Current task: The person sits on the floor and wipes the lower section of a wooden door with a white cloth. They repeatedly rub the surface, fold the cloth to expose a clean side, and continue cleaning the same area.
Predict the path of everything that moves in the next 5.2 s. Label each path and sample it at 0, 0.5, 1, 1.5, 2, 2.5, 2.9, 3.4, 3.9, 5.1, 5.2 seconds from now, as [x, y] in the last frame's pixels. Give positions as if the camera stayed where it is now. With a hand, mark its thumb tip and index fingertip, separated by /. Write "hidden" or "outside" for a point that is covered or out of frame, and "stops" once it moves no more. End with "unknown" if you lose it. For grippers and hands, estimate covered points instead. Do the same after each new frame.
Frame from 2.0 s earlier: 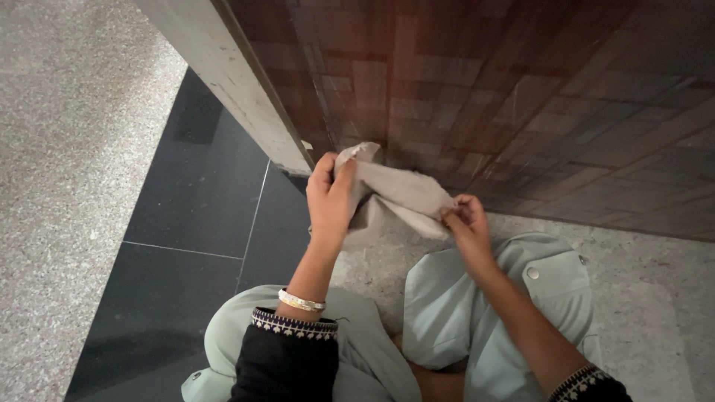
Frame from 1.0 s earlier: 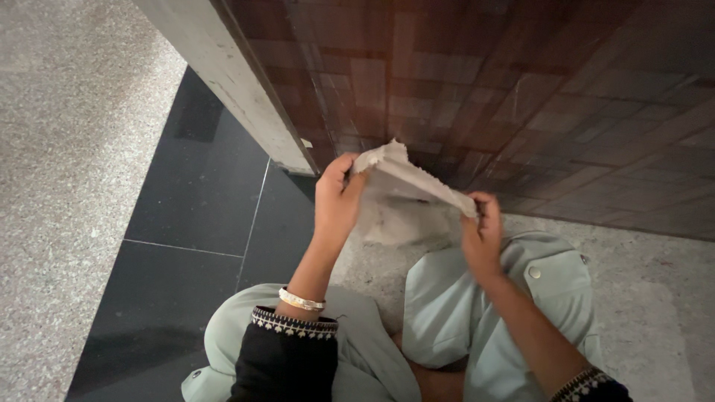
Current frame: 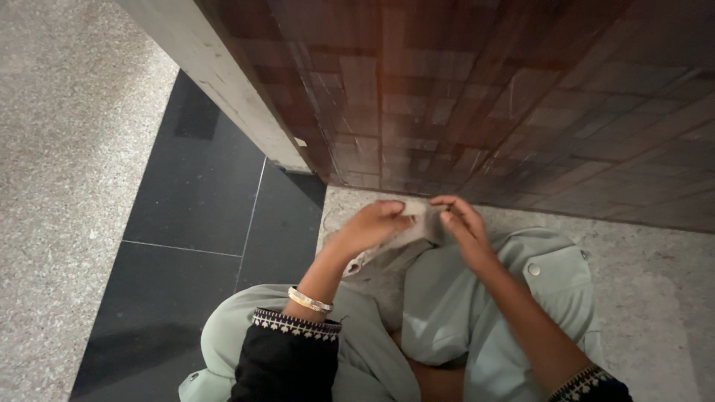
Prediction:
off-white cloth with leaf pattern: [400, 237] [389, 226] [402, 237] [403, 242] [417, 230] [418, 224] [418, 214] [420, 210] [417, 221] [423, 215] [423, 213]
left hand: [409, 223]/[408, 226] [386, 190]/[377, 201] [411, 213]/[403, 214] [413, 226]/[411, 220] [414, 222]/[416, 209] [417, 231]/[408, 221] [388, 215]/[378, 217] [396, 207]/[381, 201] [373, 212]/[378, 202] [379, 208]/[366, 205] [375, 207]/[367, 201]
right hand: [443, 214]/[433, 203] [436, 234]/[434, 228] [423, 241]/[420, 237] [426, 223]/[424, 216] [451, 204]/[451, 199] [471, 196]/[474, 192] [489, 193]/[493, 190] [498, 187]/[498, 180] [509, 186]/[508, 182] [533, 180]/[532, 175] [532, 180]/[532, 176]

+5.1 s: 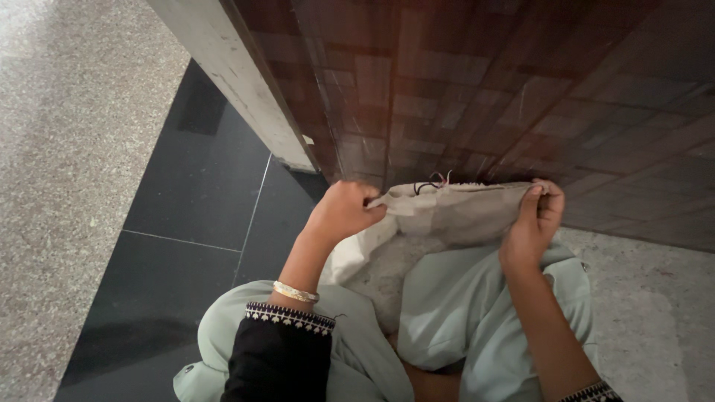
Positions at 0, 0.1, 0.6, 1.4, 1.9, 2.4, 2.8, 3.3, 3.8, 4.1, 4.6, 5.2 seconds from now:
off-white cloth with leaf pattern: [427, 218] [426, 216] [432, 209] [423, 215] [421, 235] [422, 224] [435, 225] [429, 221] [423, 227] [420, 217] [420, 219] [420, 227]
left hand: [383, 208]/[370, 205] [379, 207]/[371, 201] [364, 193]/[378, 185] [391, 207]/[387, 202] [420, 239]/[419, 232] [415, 232]/[406, 218] [435, 248]/[426, 243] [417, 249]/[413, 235] [410, 235]/[403, 231] [396, 216]/[390, 212] [398, 221]/[394, 217] [408, 227]/[408, 218]
right hand: [537, 188]/[537, 183] [537, 189]/[537, 184] [537, 189]/[539, 185] [472, 210]/[481, 193] [431, 235]/[428, 218] [440, 223]/[443, 214] [448, 217]/[450, 210] [461, 214]/[463, 206] stops

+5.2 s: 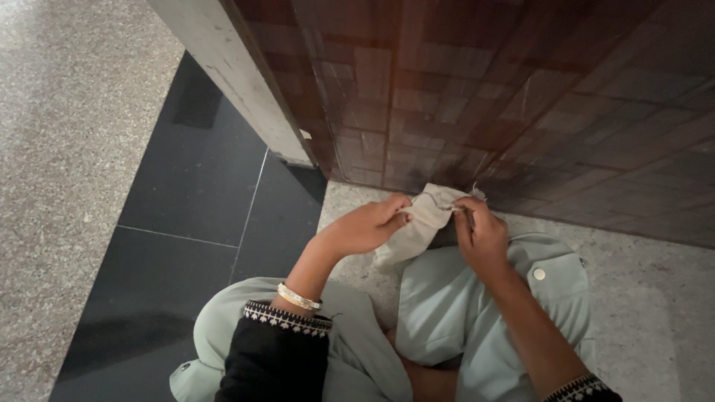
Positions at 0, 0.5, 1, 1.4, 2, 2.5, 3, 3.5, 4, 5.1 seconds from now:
off-white cloth with leaf pattern: [419, 223] [423, 242] [426, 234] [418, 227] [420, 217] [432, 220] [417, 215] [418, 202] [431, 212] [411, 215]
left hand: [408, 223]/[408, 214] [424, 251]/[424, 257] [415, 238]/[411, 236] [396, 216]/[395, 215] [386, 208]/[380, 207] [398, 234]/[402, 230] [379, 194]/[377, 189] [388, 189]/[381, 183] [422, 210]/[428, 206] [410, 198]/[411, 183]
right hand: [458, 209]/[462, 202] [458, 209]/[462, 202] [457, 211]/[460, 204] [460, 212]/[461, 204] [472, 209]/[476, 201] [470, 212]/[473, 206] [473, 207]/[476, 201] [438, 224]/[442, 215] [416, 237]/[425, 230] [414, 240]/[409, 233]

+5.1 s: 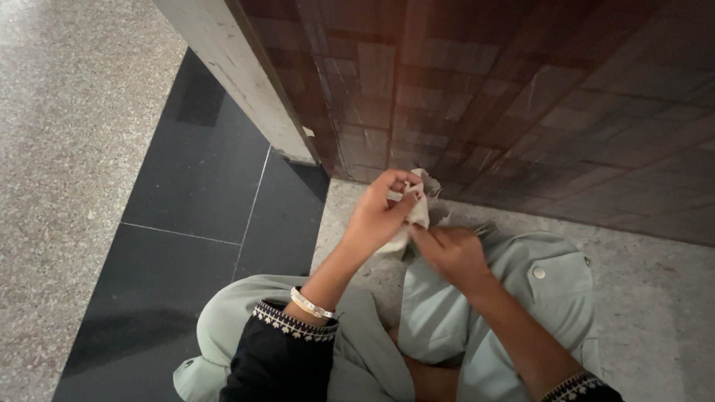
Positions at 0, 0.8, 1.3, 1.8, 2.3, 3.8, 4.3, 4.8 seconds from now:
off-white cloth with leaf pattern: [416, 212] [399, 206] [411, 218] [414, 221] [382, 198] [355, 212] [389, 188] [368, 201]
left hand: [415, 196]/[416, 181] [381, 177]/[378, 162] [404, 185]/[409, 177] [408, 186]/[414, 175] [332, 150]/[336, 137] [277, 170]/[283, 170] [282, 152]/[279, 146] [272, 154]/[268, 155]
right hand: [418, 237]/[414, 231] [421, 248]/[403, 239] [409, 244]/[414, 229] [400, 262]/[397, 244] [408, 264]/[400, 236] [452, 250]/[456, 242] [504, 204]/[505, 206] [474, 205]/[474, 206]

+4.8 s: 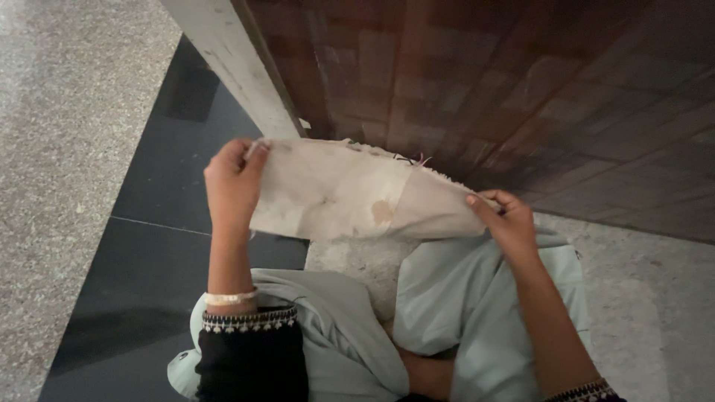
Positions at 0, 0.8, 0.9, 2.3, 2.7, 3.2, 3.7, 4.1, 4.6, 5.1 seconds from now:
off-white cloth with leaf pattern: [363, 194] [399, 204] [399, 204] [402, 207] [408, 209] [411, 226] [402, 203] [418, 206] [411, 198] [390, 257]
left hand: [265, 146]/[261, 147] [420, 220]/[417, 211] [420, 221]/[418, 211] [422, 222]/[404, 203] [420, 219]/[410, 212] [373, 209]/[367, 193] [345, 176]/[343, 182] [376, 204]/[358, 192] [350, 231]/[358, 185] [363, 269]/[367, 266]
right hand: [470, 199]/[471, 200] [436, 218]/[438, 206] [436, 222]/[435, 206] [443, 217]/[437, 205] [431, 228]/[431, 200] [463, 224]/[456, 206] [474, 206]/[470, 189] [486, 198]/[482, 186] [472, 228]/[468, 210] [432, 291]/[432, 282]

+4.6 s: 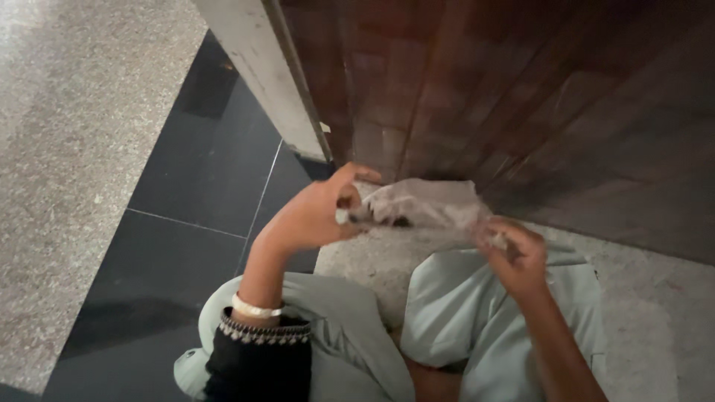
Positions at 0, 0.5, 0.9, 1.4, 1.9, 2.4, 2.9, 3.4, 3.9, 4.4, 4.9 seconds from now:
off-white cloth with leaf pattern: [422, 208] [394, 265] [399, 265] [391, 257] [315, 198] [331, 235] [333, 229] [329, 231] [333, 225] [327, 224] [336, 234]
left hand: [360, 236]/[371, 191] [366, 275]/[369, 272] [371, 228]/[357, 216] [351, 225]/[350, 209] [315, 259]/[320, 238] [335, 229]/[320, 206] [344, 213]/[334, 194] [342, 206]/[342, 191] [296, 187]/[294, 185] [349, 242]/[329, 199] [373, 290]/[369, 239]
right hand: [479, 241]/[477, 223] [435, 301]/[435, 293] [423, 228]/[447, 212] [411, 228]/[411, 219] [386, 196]/[373, 186] [392, 222]/[393, 212] [367, 194]/[373, 190] [351, 210]/[358, 193] [364, 198]/[366, 187] [337, 246]/[338, 212] [371, 278]/[364, 251]

